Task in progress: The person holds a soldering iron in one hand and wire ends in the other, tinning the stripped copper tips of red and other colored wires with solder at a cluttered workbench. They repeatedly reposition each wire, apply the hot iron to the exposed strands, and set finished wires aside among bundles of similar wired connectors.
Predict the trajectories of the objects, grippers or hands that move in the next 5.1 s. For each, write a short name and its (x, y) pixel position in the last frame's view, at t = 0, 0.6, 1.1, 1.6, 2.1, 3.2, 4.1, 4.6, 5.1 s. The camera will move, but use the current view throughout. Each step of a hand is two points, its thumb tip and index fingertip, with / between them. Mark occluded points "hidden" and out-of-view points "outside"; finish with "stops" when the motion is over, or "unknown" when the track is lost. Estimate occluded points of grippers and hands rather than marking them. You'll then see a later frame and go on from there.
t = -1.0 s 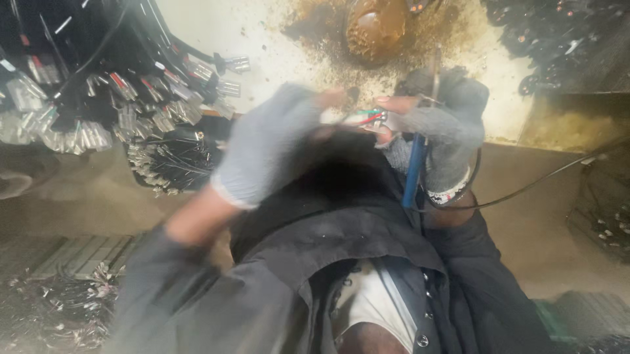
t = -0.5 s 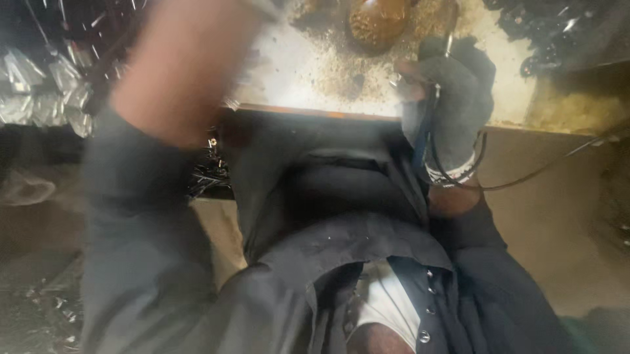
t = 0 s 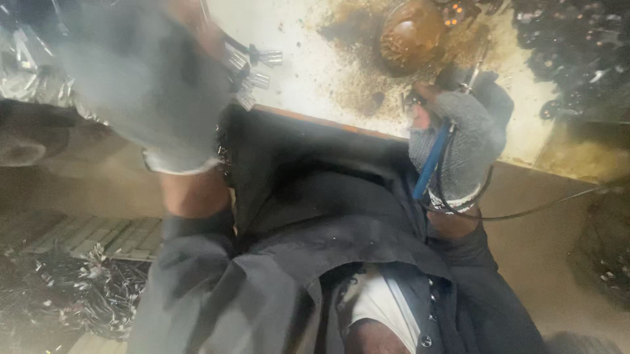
blue-handled soldering iron: (448, 126) (449, 128) (449, 144) (451, 151) (452, 144) (466, 138) (435, 138) (441, 166) (429, 185)
cable with red and green wires: hidden hidden (385, 144) (381, 146) (386, 166) (379, 141) (357, 73) (378, 122) (381, 118)
small round black connector: (414, 98) (413, 98) (414, 101) (414, 101) (414, 101) (414, 101) (397, 110) (385, 114) (387, 115)
left hand: (199, 30)/(156, 10) (141, 79)/(136, 51) (348, 181)/(350, 156) (365, 146)/(361, 148) (381, 166)/(397, 159) (386, 142)/(378, 133) (374, 77)/(365, 70) (374, 125)/(371, 119) (375, 122)/(374, 120)
right hand: (414, 104)/(429, 104) (408, 106)/(430, 101) (402, 139)/(404, 135) (397, 143)/(396, 139) (395, 147)/(400, 136) (400, 143)/(409, 138) (398, 119)/(421, 119) (416, 167)/(434, 136) (411, 170)/(414, 157)

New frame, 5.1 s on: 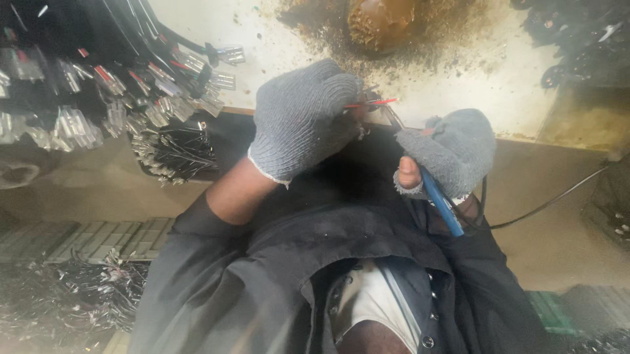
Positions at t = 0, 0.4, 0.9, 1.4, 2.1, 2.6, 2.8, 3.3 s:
blue-handled soldering iron: (421, 169) (407, 173) (411, 170) (406, 171) (438, 169) (442, 124) (450, 116) (395, 145)
cable with red and green wires: (362, 103) (370, 105) (371, 104) (373, 105) (371, 105) (376, 103) (380, 104) (299, 123)
small round black connector: (370, 97) (373, 101) (374, 99) (375, 100) (372, 99) (375, 98) (376, 98) (293, 75)
left hand: (357, 108)/(353, 107) (354, 114)/(351, 110) (356, 105)/(352, 105) (356, 116)/(351, 107) (357, 106)/(349, 104) (359, 111)/(354, 104) (357, 114)/(350, 105) (296, 142)/(303, 115)
right hand: (401, 155)/(404, 140) (393, 158)/(397, 143) (393, 152)/(400, 141) (386, 163)/(396, 157) (396, 155)/(407, 137) (400, 122)/(401, 114) (395, 118)/(394, 101) (357, 114)/(364, 101)

